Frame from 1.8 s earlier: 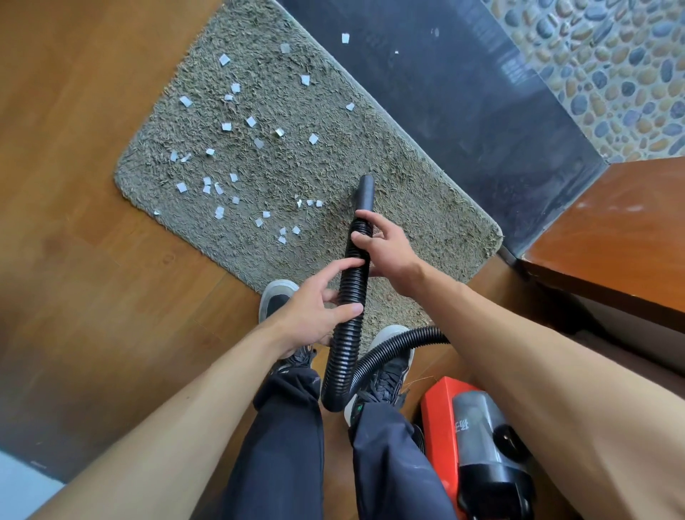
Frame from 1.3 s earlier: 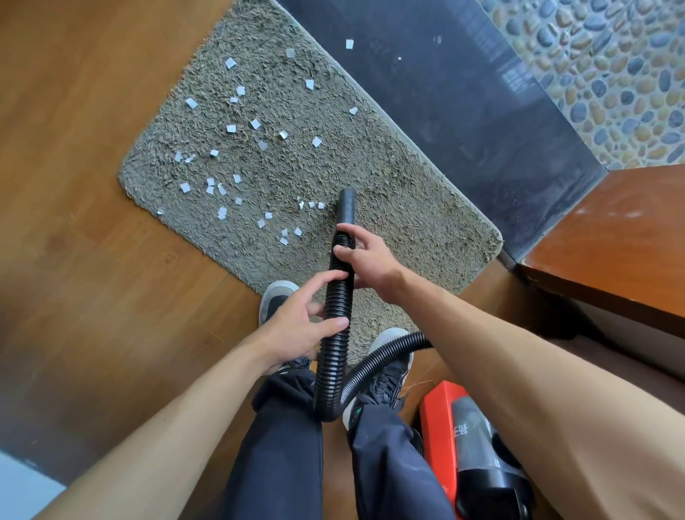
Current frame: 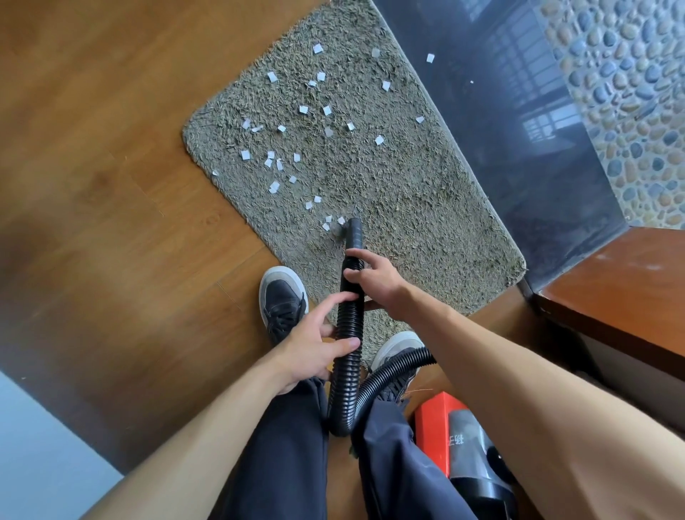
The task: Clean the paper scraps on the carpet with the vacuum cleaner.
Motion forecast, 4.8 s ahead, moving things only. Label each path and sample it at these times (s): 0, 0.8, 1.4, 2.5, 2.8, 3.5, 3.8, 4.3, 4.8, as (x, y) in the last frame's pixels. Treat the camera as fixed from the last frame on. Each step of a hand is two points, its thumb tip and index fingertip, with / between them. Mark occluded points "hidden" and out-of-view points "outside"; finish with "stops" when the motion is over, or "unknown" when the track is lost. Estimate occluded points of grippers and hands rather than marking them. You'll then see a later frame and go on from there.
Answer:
black ribbed vacuum hose with nozzle: (348, 338) (341, 343) (351, 332) (320, 307) (298, 296) (272, 304) (265, 300) (258, 266) (234, 270)
left hand: (358, 342)/(360, 296) (351, 348)/(347, 304) (360, 336)/(360, 291) (327, 319)/(322, 264) (309, 312)/(293, 253) (280, 314)/(271, 264) (273, 309)/(260, 260) (260, 268)/(243, 216) (237, 275)/(223, 229)
right hand: (347, 273)/(343, 251) (328, 280)/(320, 260) (342, 267)/(336, 247) (313, 244)/(310, 225) (286, 235)/(282, 213) (264, 253)/(262, 226) (253, 249)/(254, 223) (252, 214)/(252, 190) (219, 217)/(213, 192)

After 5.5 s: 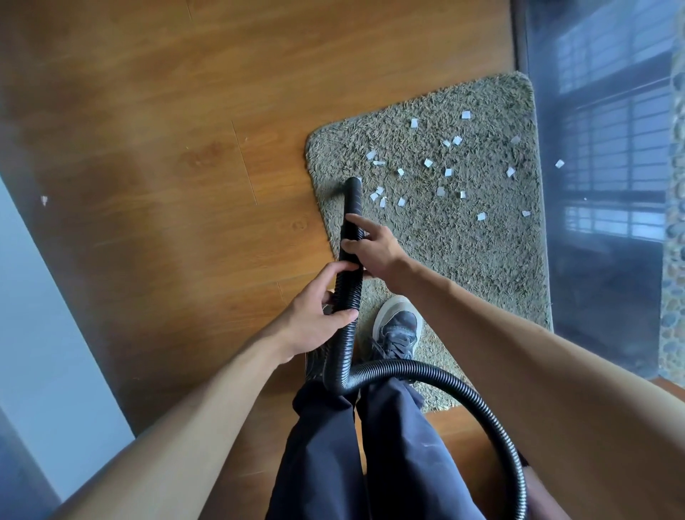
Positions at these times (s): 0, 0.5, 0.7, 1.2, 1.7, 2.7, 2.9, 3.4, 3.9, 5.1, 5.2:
black ribbed vacuum hose with nozzle: (347, 300) (369, 308) (369, 313) (364, 318) (388, 308) (379, 290) (372, 279) (342, 261) (364, 266) (356, 220) (357, 219)
left hand: (356, 310)/(361, 268) (382, 318)/(390, 277) (383, 326)/(392, 283) (375, 330)/(389, 288) (403, 322)/(421, 279) (390, 307)/(408, 260) (382, 295)/(400, 247) (350, 275)/(364, 230) (371, 279)/(391, 237) (361, 231)/(383, 189) (364, 229)/(386, 187)
right hand: (346, 244)/(347, 214) (377, 252)/(379, 224) (376, 258)/(379, 229) (373, 261)/(377, 233) (402, 252)/(407, 228) (392, 235)/(395, 208) (383, 224)/(388, 198) (351, 204)/(353, 177) (379, 214)/(383, 188) (374, 165)/(385, 142) (377, 166)/(388, 142)

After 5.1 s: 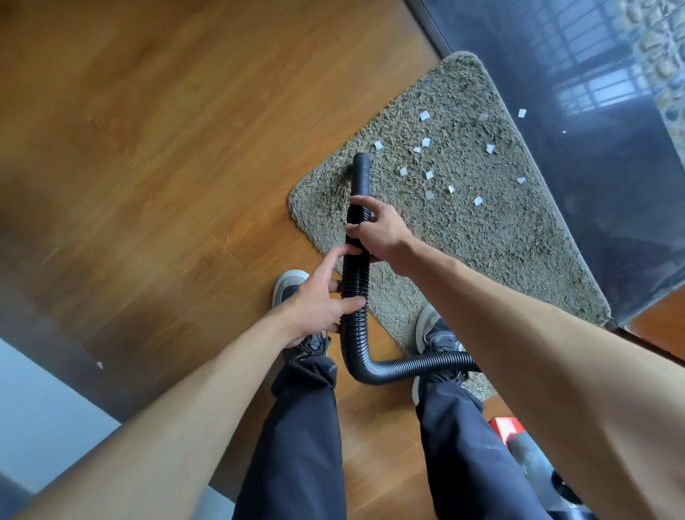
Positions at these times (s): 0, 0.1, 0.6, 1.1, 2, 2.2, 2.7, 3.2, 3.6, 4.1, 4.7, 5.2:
black ribbed vacuum hose with nozzle: (354, 287) (355, 286) (378, 280) (392, 303) (420, 306) (414, 296) (436, 300) (465, 308) (487, 303) (518, 284) (524, 270) (500, 236)
left hand: (363, 301)/(364, 255) (365, 299)/(367, 252) (388, 294)/(396, 248) (405, 316)/(413, 272) (436, 322)/(447, 279) (428, 308)/(439, 267) (454, 315)/(465, 275) (485, 328)/(499, 288) (513, 323)/(527, 281) (548, 302)/(563, 262) (552, 288)/(568, 249) (523, 248)/(543, 211)
right hand: (347, 228)/(348, 197) (350, 227)/(350, 196) (377, 221)/(376, 190) (396, 244)/(396, 216) (427, 247)/(428, 221) (420, 237)/(421, 211) (446, 246)/(447, 219) (477, 258)/(478, 232) (500, 252)/(501, 228) (538, 236)/(538, 211) (542, 220)/(544, 192) (518, 183)/(522, 156)

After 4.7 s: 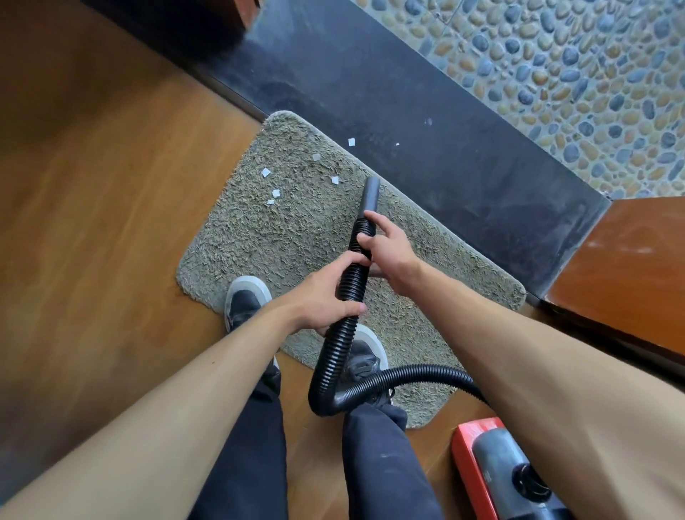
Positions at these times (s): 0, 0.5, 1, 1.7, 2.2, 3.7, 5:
black ribbed vacuum hose with nozzle: (351, 292) (326, 266) (323, 259) (333, 247) (316, 288) (291, 281) (263, 296)
left hand: (364, 305)/(372, 264) (334, 275)/(341, 237) (329, 268)/(337, 229) (339, 255)/(344, 213) (322, 299)/(331, 261) (293, 289)/(294, 246) (266, 305)/(261, 261)
right hand: (361, 239)/(362, 212) (334, 213)/(335, 187) (327, 208)/(330, 183) (337, 195)/(340, 173) (328, 238)/(331, 215) (291, 226)/(295, 204) (257, 242)/(259, 218)

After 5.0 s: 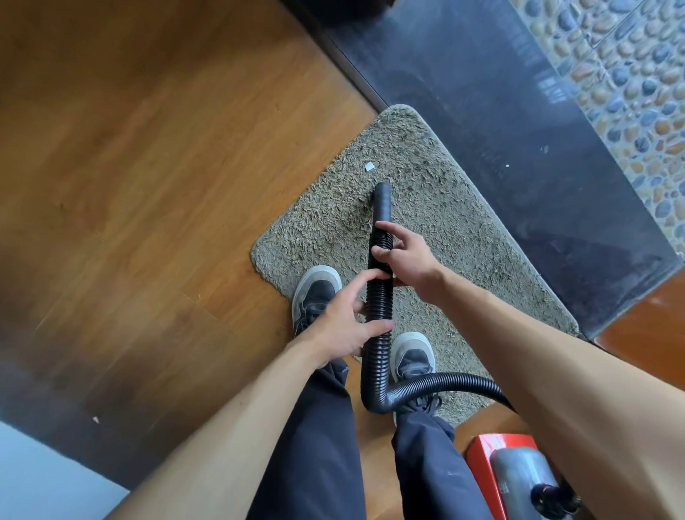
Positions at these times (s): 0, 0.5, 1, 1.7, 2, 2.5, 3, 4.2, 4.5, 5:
black ribbed vacuum hose with nozzle: (379, 309) (366, 286) (360, 322) (362, 289) (366, 287) (371, 288) (387, 295) (484, 394) (574, 445) outside
left hand: (391, 322)/(392, 277) (375, 300)/(376, 253) (371, 339)/(373, 286) (370, 305)/(372, 258) (374, 301)/(377, 256) (381, 303)/(383, 257) (398, 310)/(404, 268) (492, 423)/(528, 383) (562, 470)/(634, 450) outside
right hand: (374, 249)/(373, 222) (363, 227)/(362, 199) (360, 262)/(361, 234) (357, 231)/(356, 205) (362, 229)/(361, 204) (367, 230)/(364, 204) (387, 241)/(384, 214) (513, 335)/(529, 297) (633, 392)/(670, 358) outside

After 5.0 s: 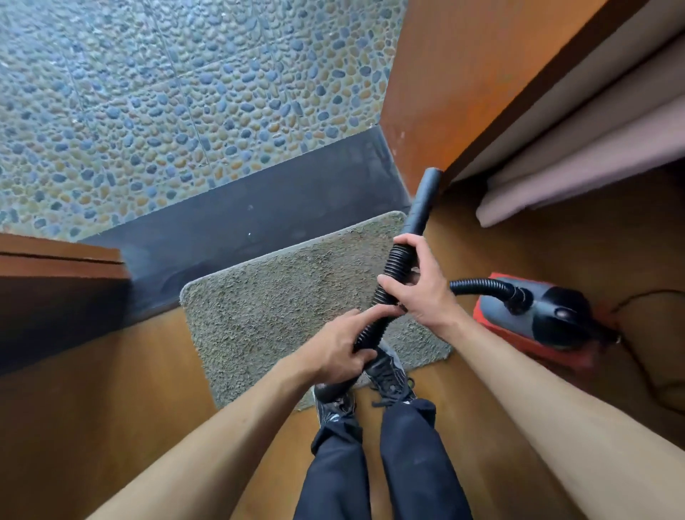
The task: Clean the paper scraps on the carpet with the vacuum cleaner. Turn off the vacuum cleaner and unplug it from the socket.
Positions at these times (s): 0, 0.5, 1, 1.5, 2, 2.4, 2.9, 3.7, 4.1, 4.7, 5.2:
black ribbed vacuum hose with nozzle: (372, 330) (459, 369) (570, 436) (624, 486) (607, 485) (581, 451) (562, 440) (551, 436) (552, 438) (550, 441) (537, 434)
left hand: (372, 352)/(402, 304) (448, 393)/(495, 367) (570, 456)/(612, 432) (619, 501)/(658, 495) (606, 496)/(641, 501) (590, 466)/(611, 464) (578, 454)/(590, 448) (561, 444)/(567, 434) (565, 447)/(569, 435) (569, 454)/(582, 447) (554, 451)/(572, 444)
right hand: (380, 278)/(393, 244) (482, 328)/(505, 298) (610, 399)/(641, 383) (666, 463)/outside (648, 471)/(667, 464) (614, 438)/(627, 431) (588, 420)/(593, 410) (587, 367)/(613, 343) (583, 370)/(607, 341) (577, 415)/(584, 408) (558, 418)/(572, 407)

